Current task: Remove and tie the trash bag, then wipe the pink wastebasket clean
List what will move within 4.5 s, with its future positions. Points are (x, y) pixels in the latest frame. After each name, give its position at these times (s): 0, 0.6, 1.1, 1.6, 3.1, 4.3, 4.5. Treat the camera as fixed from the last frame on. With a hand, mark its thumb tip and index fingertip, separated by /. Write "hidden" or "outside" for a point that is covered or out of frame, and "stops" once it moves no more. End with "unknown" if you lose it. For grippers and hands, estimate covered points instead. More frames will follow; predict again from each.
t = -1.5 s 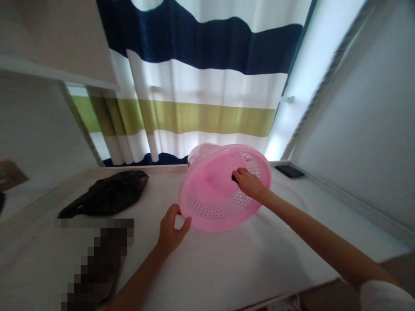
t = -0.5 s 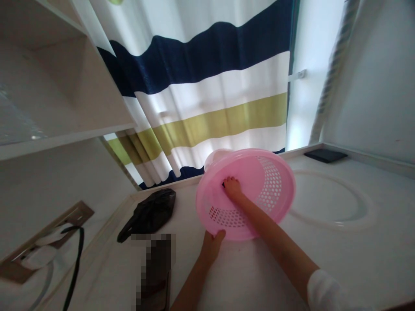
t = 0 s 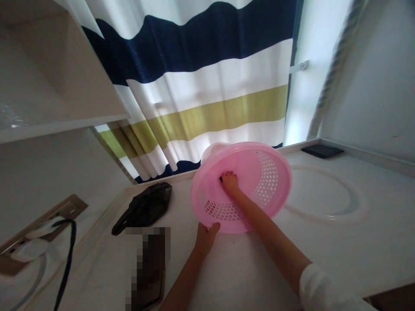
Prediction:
pink plastic wastebasket: (240, 186) (232, 186) (229, 185) (227, 180) (222, 182) (227, 182) (228, 182)
small black wiping cloth: (222, 179) (222, 177) (216, 178) (213, 176) stops
left hand: (219, 223)/(217, 212) (204, 214)/(184, 202) (204, 215)/(198, 202) (204, 216)/(198, 203) (203, 208)/(199, 202) stops
right hand: (223, 178)/(224, 177) (223, 176)/(223, 176) (218, 180)/(216, 177) (217, 178)/(216, 175) stops

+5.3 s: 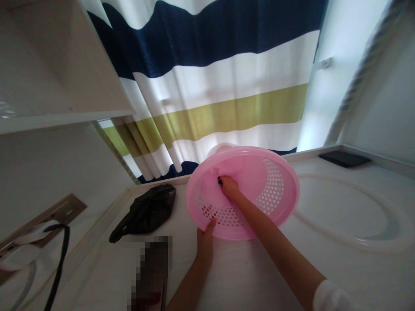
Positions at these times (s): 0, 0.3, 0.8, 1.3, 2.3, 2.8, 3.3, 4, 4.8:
small black wiping cloth: (220, 181) (221, 181) (224, 185) (231, 206) (228, 187) (225, 181) (227, 182) (232, 194) (235, 198)
left hand: (216, 220)/(211, 210) (215, 220)/(211, 210) (221, 223)/(212, 210) (224, 229)/(214, 212) (219, 233)/(214, 214) (218, 230)/(215, 215) (233, 232)/(219, 208) (235, 230)/(222, 211) (230, 235)/(223, 216)
right hand: (223, 182)/(221, 180) (223, 183)/(221, 181) (225, 189)/(222, 185) (237, 210)/(228, 206) (229, 188)/(228, 187) (227, 182)/(225, 181) (229, 183)/(226, 181) (237, 196)/(232, 194) (240, 197)/(235, 196)

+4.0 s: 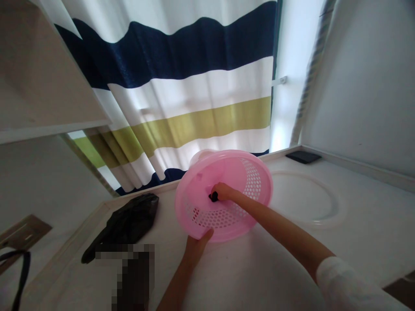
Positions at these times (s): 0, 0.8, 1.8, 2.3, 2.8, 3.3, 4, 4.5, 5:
pink plastic wastebasket: (223, 194) (224, 194) (229, 192) (237, 192) (235, 195) (235, 194) (239, 196) (235, 198) (231, 198)
small black wiping cloth: (213, 196) (216, 199) (212, 183) (214, 186) (222, 206) (224, 205) (218, 189) (212, 188) (209, 187)
left hand: (213, 228)/(202, 212) (210, 233)/(203, 217) (208, 227)/(201, 213) (222, 239)/(214, 218) (220, 239)/(215, 219) (219, 239)/(215, 221) (219, 239)/(209, 219) (216, 242)/(199, 219) (221, 244)/(213, 222)
right hand: (218, 197)/(214, 197) (220, 198)/(216, 198) (214, 181)/(213, 180) (215, 185)/(214, 184) (227, 205)/(223, 206) (228, 207)/(226, 207) (220, 190)/(218, 189) (215, 189)/(211, 187) (211, 188)/(210, 187)

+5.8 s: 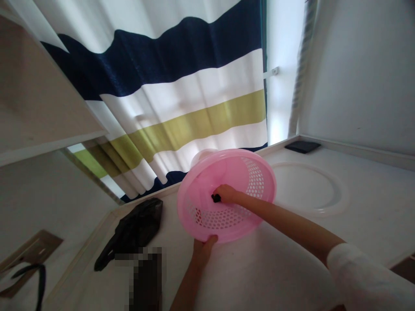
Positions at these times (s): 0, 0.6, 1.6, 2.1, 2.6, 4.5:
pink plastic wastebasket: (226, 194) (227, 194) (231, 192) (234, 190) (231, 191) hidden
small black wiping cloth: (216, 198) (218, 204) (212, 184) (212, 184) (215, 190) (213, 184)
right hand: (219, 199)/(216, 198) (222, 207)/(219, 206) (214, 185)/(213, 184) (214, 184)/(212, 183) (218, 190)/(216, 191) (216, 184)/(212, 184)

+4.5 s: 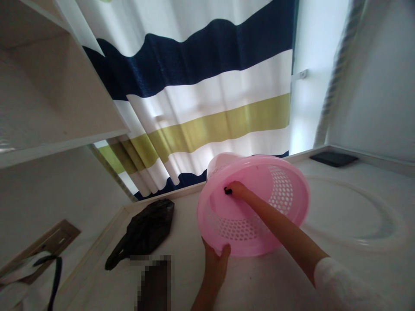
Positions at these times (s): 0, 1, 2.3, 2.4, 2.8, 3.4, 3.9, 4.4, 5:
small black wiping cloth: (228, 191) (224, 191) (235, 216) (237, 219) (235, 217) (225, 191) (226, 191) (236, 209) (241, 219)
right hand: (231, 192)/(227, 191) (226, 194)/(222, 192) (242, 218)/(233, 217) (243, 221)/(234, 219) (239, 218)/(235, 216) (227, 192)/(226, 189) (226, 192)/(226, 188) (242, 212)/(237, 208) (248, 222)/(239, 221)

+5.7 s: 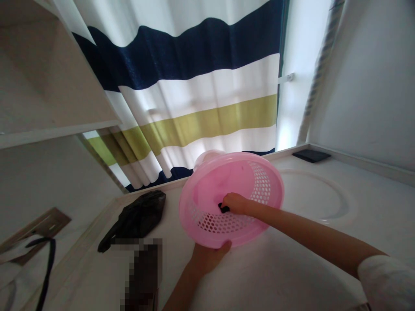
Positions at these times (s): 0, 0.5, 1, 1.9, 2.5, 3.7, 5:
pink plastic wastebasket: (231, 199) (233, 196) (238, 192) (234, 193) (231, 193) (237, 194) (238, 191)
small black wiping cloth: (224, 207) (218, 190) (215, 183) (217, 193) (224, 208) (215, 182) (219, 193)
left hand: (226, 241)/(222, 225) (224, 237)/(219, 220) (218, 231)/(212, 215) (228, 239)/(224, 221) (228, 240)/(225, 222) (217, 234)/(212, 218) (225, 236)/(222, 218)
right hand: (227, 208)/(222, 208) (222, 192)/(218, 191) (218, 185)/(212, 183) (220, 194)/(216, 193) (230, 210)/(221, 209) (218, 184)/(215, 183) (222, 194)/(219, 194)

